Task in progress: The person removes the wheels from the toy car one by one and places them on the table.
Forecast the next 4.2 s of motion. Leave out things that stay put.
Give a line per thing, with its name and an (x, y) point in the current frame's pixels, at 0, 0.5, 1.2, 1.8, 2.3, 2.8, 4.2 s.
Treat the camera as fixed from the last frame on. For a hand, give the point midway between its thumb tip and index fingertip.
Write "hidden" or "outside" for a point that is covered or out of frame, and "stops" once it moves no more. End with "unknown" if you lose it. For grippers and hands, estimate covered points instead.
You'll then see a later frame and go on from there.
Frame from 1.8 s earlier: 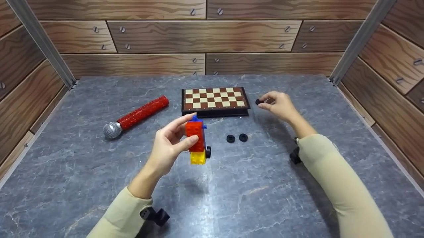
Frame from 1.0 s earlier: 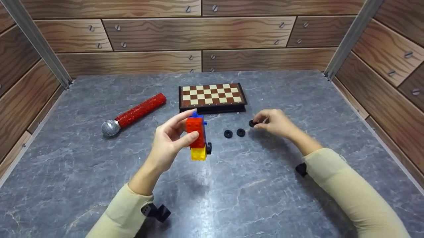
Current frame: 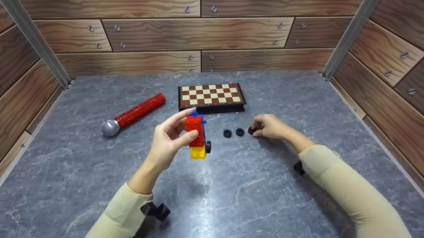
red, yellow and blue toy block car: (196, 135) (197, 135) (200, 138) (203, 140) (202, 137) (206, 140) (205, 137)
small black toy wheel: (208, 147) (209, 147) (211, 150) (214, 152) (215, 148) (217, 150) (217, 144)
left hand: (203, 124) (203, 124) (206, 127) (209, 130) (208, 127) (213, 130) (210, 128)
right hand: (258, 135) (262, 131) (247, 134) (229, 144) (221, 149) (219, 156) (221, 149)

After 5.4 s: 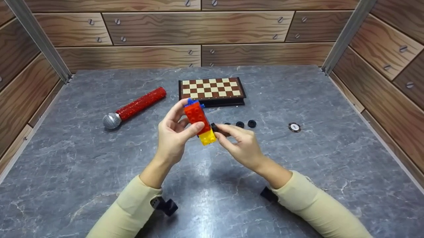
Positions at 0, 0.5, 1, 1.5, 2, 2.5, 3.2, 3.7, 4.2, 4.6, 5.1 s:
red, yellow and blue toy block car: (199, 122) (201, 124) (202, 125) (198, 122) (200, 126) (203, 129) (205, 130) (208, 133) (205, 132) stops
small black toy wheel: (214, 128) (215, 128) (216, 128) (214, 129) (215, 133) (217, 138) (220, 141) (222, 143) (220, 142) (220, 145) (219, 149)
left hand: (204, 115) (205, 117) (206, 117) (201, 114) (204, 116) (208, 120) (211, 122) stops
right hand: (221, 134) (223, 134) (224, 135) (222, 136) (222, 135) (223, 141) (225, 143) (227, 147) (225, 144) (226, 147) (226, 150)

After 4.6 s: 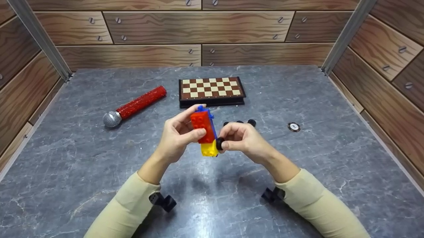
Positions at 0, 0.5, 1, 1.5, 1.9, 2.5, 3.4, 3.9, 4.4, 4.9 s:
red, yellow and blue toy block car: (205, 132) (205, 134) (205, 133) (205, 132) (206, 132) (205, 131) (205, 131) (205, 124) (201, 120) (201, 119)
small black toy wheel: (220, 143) (219, 147) (219, 145) (219, 146) (220, 145) (219, 145) (218, 143) (218, 138) (215, 131) (214, 130)
right hand: (226, 146) (226, 148) (225, 147) (225, 148) (225, 148) (225, 147) (223, 146) (224, 140) (223, 135) (219, 135)

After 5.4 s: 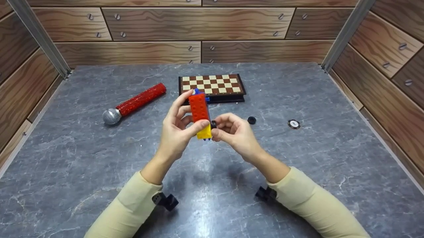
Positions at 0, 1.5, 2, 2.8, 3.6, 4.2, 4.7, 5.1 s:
red, yellow and blue toy block car: (201, 115) (198, 115) (197, 115) (202, 118) (205, 122) (205, 123) (206, 123) (197, 118)
small black toy wheel: (213, 125) (214, 121) (213, 121) (216, 129) (219, 134) (219, 136) (220, 136) (228, 128)
left hand: (206, 110) (203, 111) (202, 110) (206, 113) (209, 116) (211, 118) (211, 118) (205, 114)
right hand: (218, 130) (219, 126) (218, 126) (221, 133) (224, 138) stops

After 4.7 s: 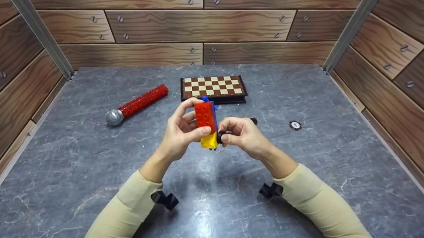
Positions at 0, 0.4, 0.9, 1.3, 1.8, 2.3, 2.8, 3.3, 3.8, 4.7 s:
red, yellow and blue toy block car: (207, 124) (199, 118) (198, 116) (200, 117) (200, 118) (202, 119) (203, 119) (204, 120) (204, 121) (204, 124)
small black toy wheel: (221, 137) (230, 129) (240, 120) (248, 118) (256, 117) (266, 117) (266, 120) stops
left hand: (212, 119) (207, 115) (201, 110) (204, 112) (204, 112) (205, 113) (206, 113) (208, 113) (210, 114) (210, 116)

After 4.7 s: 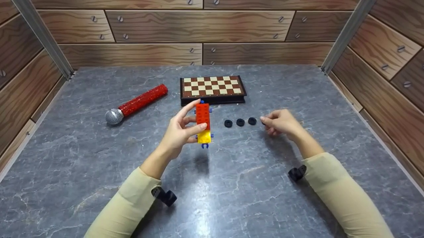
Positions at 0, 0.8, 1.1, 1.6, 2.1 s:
red, yellow and blue toy block car: (203, 123) (209, 136) (210, 140) (209, 135) (207, 124)
left hand: (210, 115) (217, 128) (219, 133) (213, 132) (204, 132)
right hand: (266, 125) (232, 124) (225, 125) (225, 125) (229, 118)

